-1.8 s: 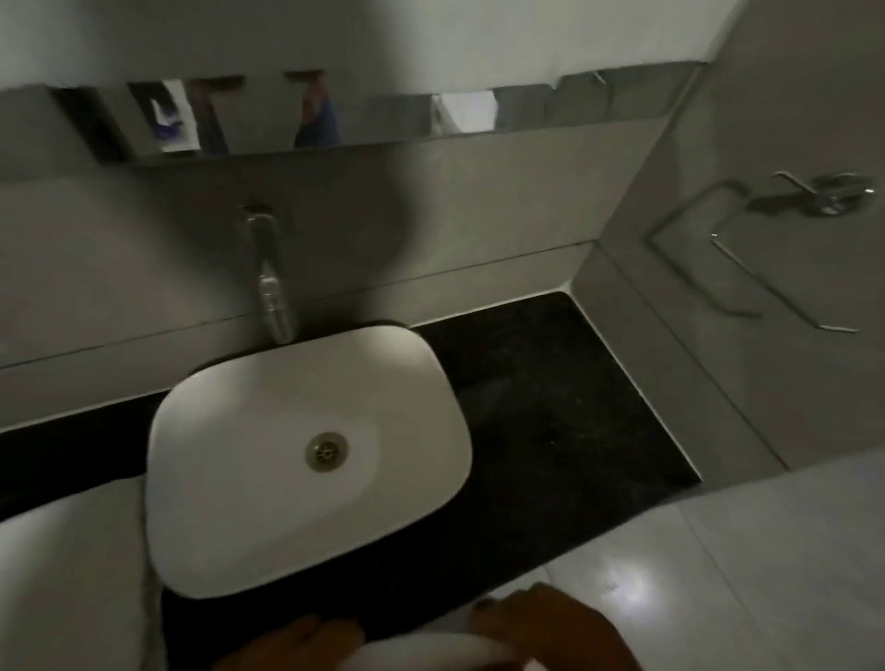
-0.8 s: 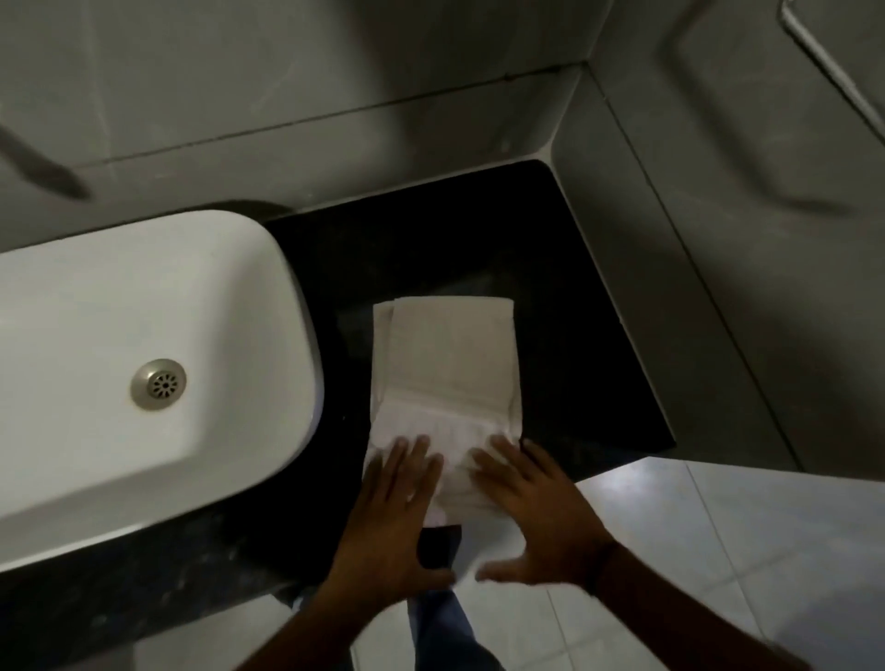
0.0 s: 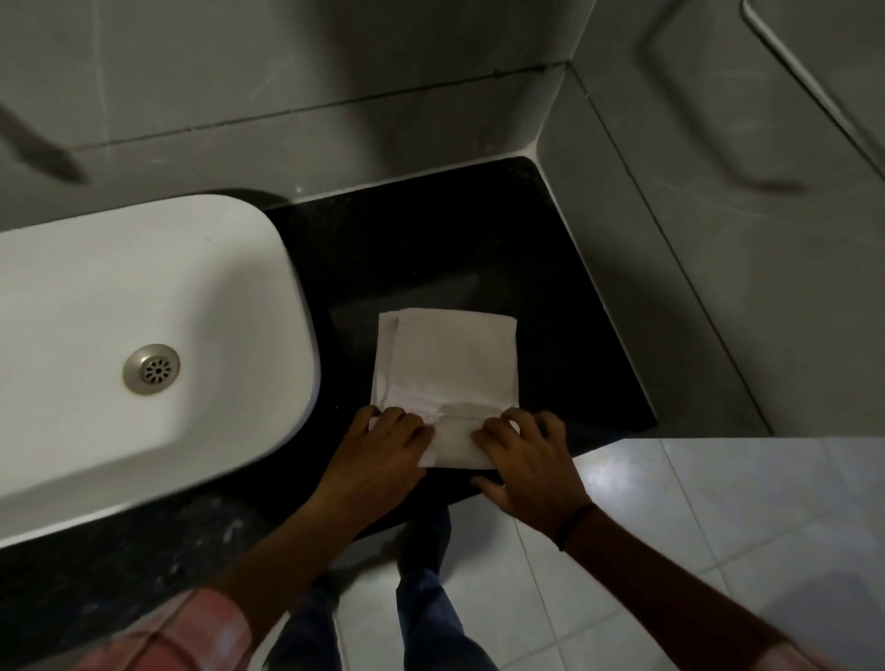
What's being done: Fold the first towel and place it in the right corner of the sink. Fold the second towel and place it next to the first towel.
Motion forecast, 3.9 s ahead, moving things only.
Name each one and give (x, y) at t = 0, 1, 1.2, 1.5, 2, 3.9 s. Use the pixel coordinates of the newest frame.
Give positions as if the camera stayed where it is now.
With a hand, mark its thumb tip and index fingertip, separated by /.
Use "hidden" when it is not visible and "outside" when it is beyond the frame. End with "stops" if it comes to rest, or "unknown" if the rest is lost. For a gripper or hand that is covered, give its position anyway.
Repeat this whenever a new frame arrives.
white hand towel: (447, 389) (479, 343) (480, 365) (475, 365) (477, 356) hidden
left hand: (434, 484)/(422, 448) (442, 344)/(436, 338) (461, 389)/(431, 364) (456, 366)/(449, 345) (471, 340)/(456, 327) outside
right hand: (482, 485)/(490, 450) (503, 331)/(514, 351) (490, 380)/(515, 390) (488, 392)/(506, 372) (491, 417)/(501, 386) outside

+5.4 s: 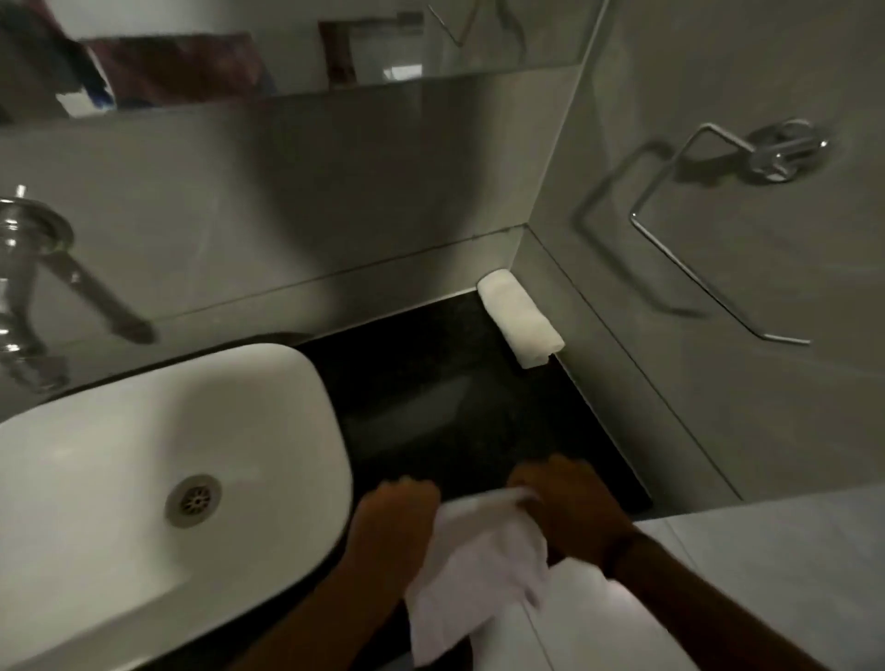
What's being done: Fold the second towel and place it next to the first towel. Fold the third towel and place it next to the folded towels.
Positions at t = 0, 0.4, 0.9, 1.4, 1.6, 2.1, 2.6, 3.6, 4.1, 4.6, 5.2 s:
white hand towel: (474, 567) (476, 482) (479, 515) (477, 484) (483, 480) (493, 465) (498, 448) (485, 315) (487, 330) stops
left hand: (423, 559)/(420, 529) (411, 402)/(417, 376) outside/(468, 594) (494, 597)/(469, 567) (468, 517)/(464, 484) (473, 485)/(468, 453) (474, 458)/(465, 428) (502, 320)/(472, 290) (521, 369)/(490, 337) outside outside
right hand: (510, 500)/(509, 500) (500, 402)/(488, 383) (573, 618)/(544, 582) (530, 585)/(531, 546) (522, 509)/(514, 487) (524, 480)/(517, 453) (524, 467)/(521, 441) (483, 391)/(499, 359) (481, 442)/(489, 395) outside outside

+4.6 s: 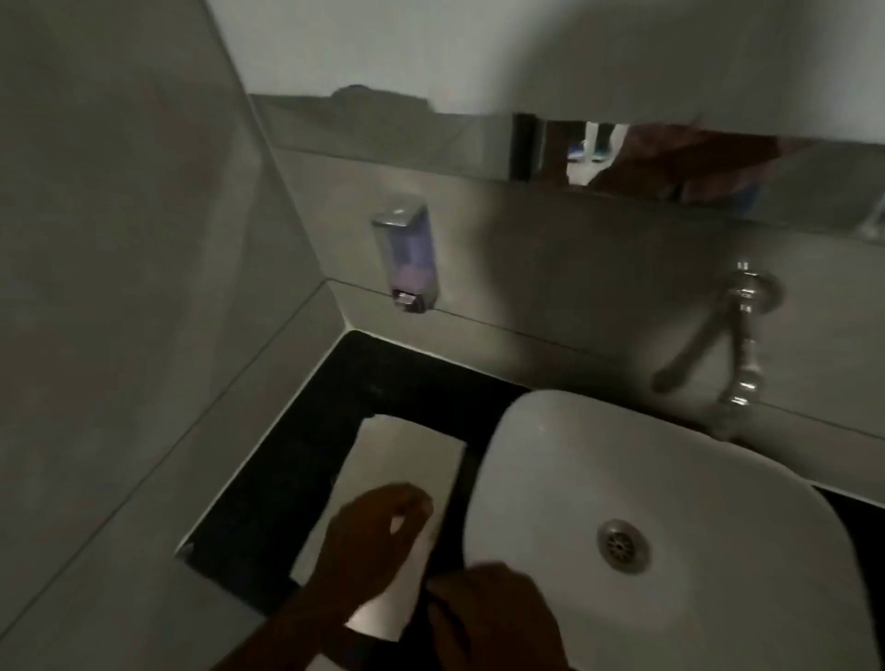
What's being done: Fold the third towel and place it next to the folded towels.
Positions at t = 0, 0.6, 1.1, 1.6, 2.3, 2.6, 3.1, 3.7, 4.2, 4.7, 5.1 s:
white hand towel: (387, 512) (360, 530) hidden hidden outside outside outside outside outside outside outside
left hand: (454, 491)/(455, 491) (364, 431)/(372, 427) unknown
right hand: outside/(405, 634) (426, 453)/(431, 443) unknown

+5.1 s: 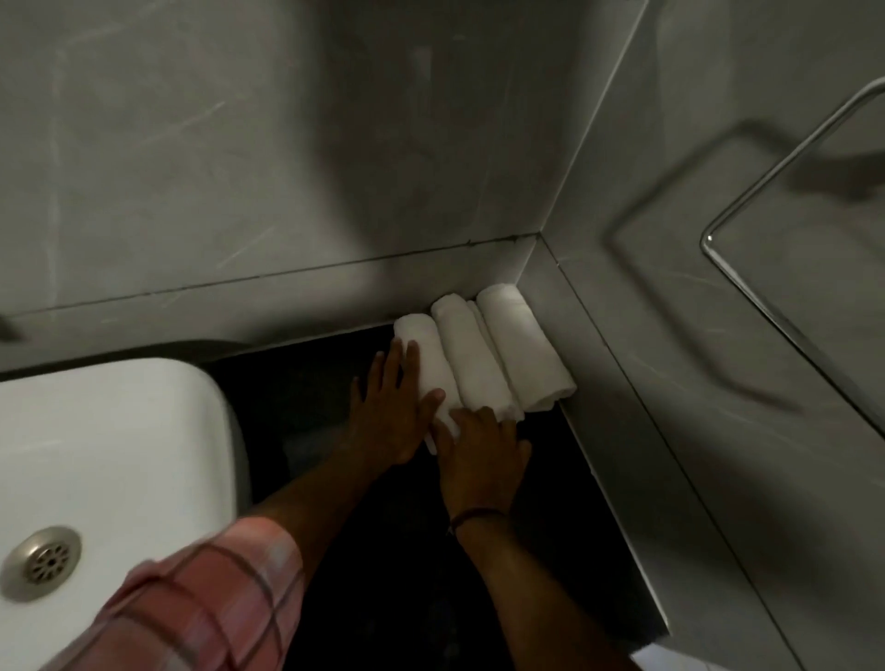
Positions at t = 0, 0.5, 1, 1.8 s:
white hand towel: (430, 376) (445, 348) stops
left hand: (441, 385)/(410, 337) (453, 351)/(425, 307) (481, 337)/(429, 318) (451, 276)/(438, 332)
right hand: (438, 419)/(447, 424) (450, 404)/(462, 418) (496, 386)/(512, 356) (587, 359)/(545, 367)

